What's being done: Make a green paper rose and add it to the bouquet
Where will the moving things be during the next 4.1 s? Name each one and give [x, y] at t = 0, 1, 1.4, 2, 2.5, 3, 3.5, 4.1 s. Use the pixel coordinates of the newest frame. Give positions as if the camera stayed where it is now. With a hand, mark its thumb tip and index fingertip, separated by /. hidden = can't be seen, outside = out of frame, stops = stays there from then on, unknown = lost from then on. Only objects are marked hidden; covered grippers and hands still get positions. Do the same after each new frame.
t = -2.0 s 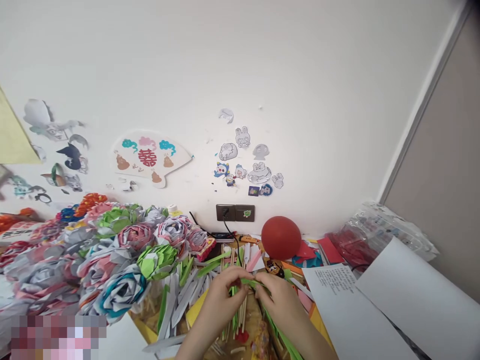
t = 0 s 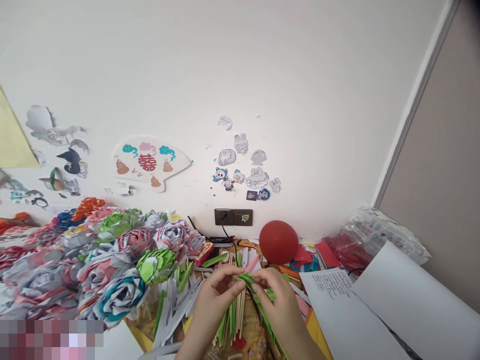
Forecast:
bunch of folded green paper strips: [247, 280] [247, 277] [245, 274] [237, 273] [245, 278] [244, 282] [248, 276] [244, 279]
left hand: [244, 281]/[243, 274] [233, 268]/[230, 266] [234, 266]/[233, 258] [224, 261]/[221, 256] [239, 265]/[234, 252] [245, 269]/[243, 264] [243, 268]/[249, 263] [243, 268]/[243, 257]
right hand: [257, 284]/[251, 283] [255, 285]/[247, 282] [254, 285]/[251, 293] [253, 289]/[245, 292] [250, 289]/[250, 282] [249, 284]/[245, 291] [259, 273]/[252, 273] [251, 282]/[241, 278]

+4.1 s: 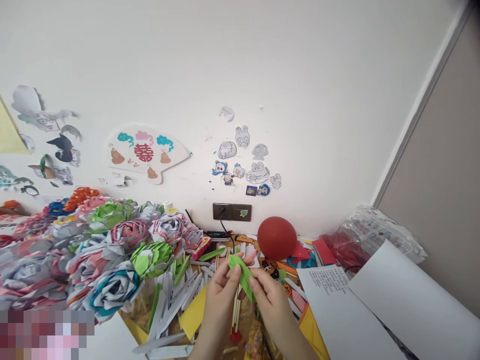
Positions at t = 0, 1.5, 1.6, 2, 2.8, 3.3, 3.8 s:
bunch of folded green paper strips: [242, 274] [155, 335] [155, 334] [186, 355] outside outside outside
folded white paper strip: hidden hidden hidden [214, 268] [226, 359] outside outside
left hand: [241, 263]/[241, 252] [163, 322]/[174, 341] [164, 321]/[175, 338] [185, 322]/[197, 333] outside [219, 348]/outside [225, 356]/outside
right hand: [249, 277]/[239, 273] [180, 289]/[180, 285] [179, 290]/[180, 284] [216, 272]/[214, 270] outside/[225, 344] outside/[216, 338] outside/[218, 338]

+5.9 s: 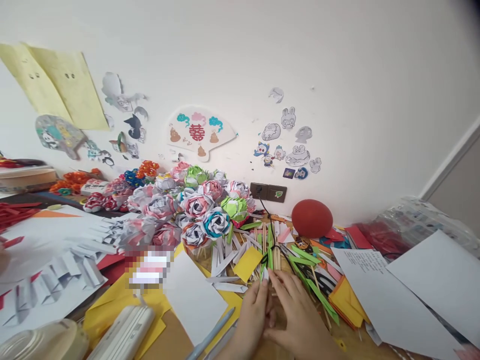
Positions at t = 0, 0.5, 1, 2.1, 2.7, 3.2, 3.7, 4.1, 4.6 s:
bunch of folded green paper strips: [265, 280] [249, 280] [248, 277] [251, 271] [237, 269] [232, 267] [227, 269] [237, 272] [243, 271]
folded white paper strip: hidden hidden hidden [265, 276] [241, 250] hidden hidden hidden hidden
folded green paper strip: hidden hidden hidden hidden hidden hidden [241, 245] [257, 282] [256, 278]
left hand: [270, 277]/[268, 294] [260, 274]/[258, 288] [256, 270]/[258, 286] [252, 270]/[259, 276] [244, 269]/[250, 274] [241, 269]/[244, 273] [233, 264]/[239, 274] [251, 268]/[245, 282] [254, 267]/[253, 289]
right hand: [272, 325]/[266, 272] [223, 245]/[224, 245] [226, 232]/[227, 235] [267, 267]/[262, 271] [251, 258]/[243, 255] [233, 245]/[228, 245] [254, 246]/[249, 244] [266, 291]/[253, 274] [269, 287]/[259, 277]

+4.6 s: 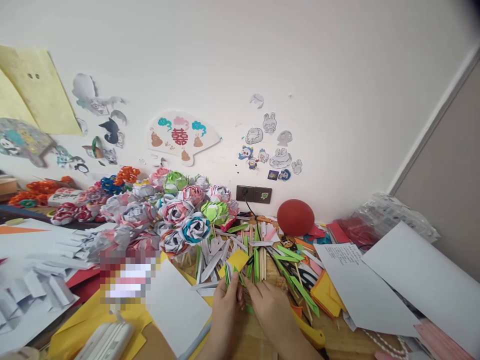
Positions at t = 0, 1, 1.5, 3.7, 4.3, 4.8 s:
bunch of folded green paper strips: [229, 275] [240, 281] [250, 278] hidden [232, 280] [231, 279]
right hand: [254, 289]/[245, 280] [250, 294]/[242, 301] [260, 278]/[252, 274] [249, 228]/[249, 230] [243, 264]/[238, 266] [241, 254]/[241, 266]

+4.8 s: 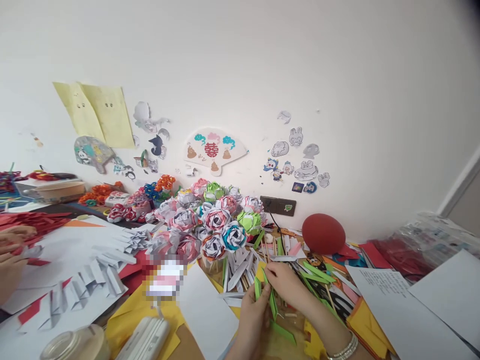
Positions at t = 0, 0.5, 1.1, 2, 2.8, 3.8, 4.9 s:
bunch of folded green paper strips: [259, 289] [248, 287] [245, 286] [246, 283] [263, 289] [271, 294] [275, 293]
left hand: [271, 281]/[268, 293] [260, 278]/[259, 288] [257, 276]/[255, 287] [258, 273]/[256, 286] [277, 286]/[275, 292] [286, 294]/[282, 301] [287, 293]/[289, 314]
right hand: [267, 265]/[268, 277] [240, 260]/[240, 255] [265, 244]/[266, 237] [269, 232]/[266, 232] [276, 273]/[277, 274] [280, 285]/[275, 270] [279, 281]/[278, 281]

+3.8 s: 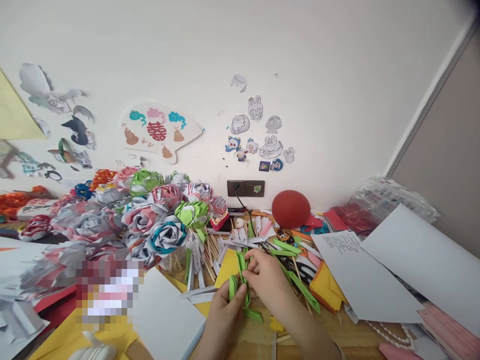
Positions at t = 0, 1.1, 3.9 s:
left hand: [248, 284]/[248, 289] [248, 284]/[253, 302] [255, 287]/[247, 295]
right hand: [246, 274]/[240, 259] [243, 271]/[242, 271] [252, 277]/[250, 284]

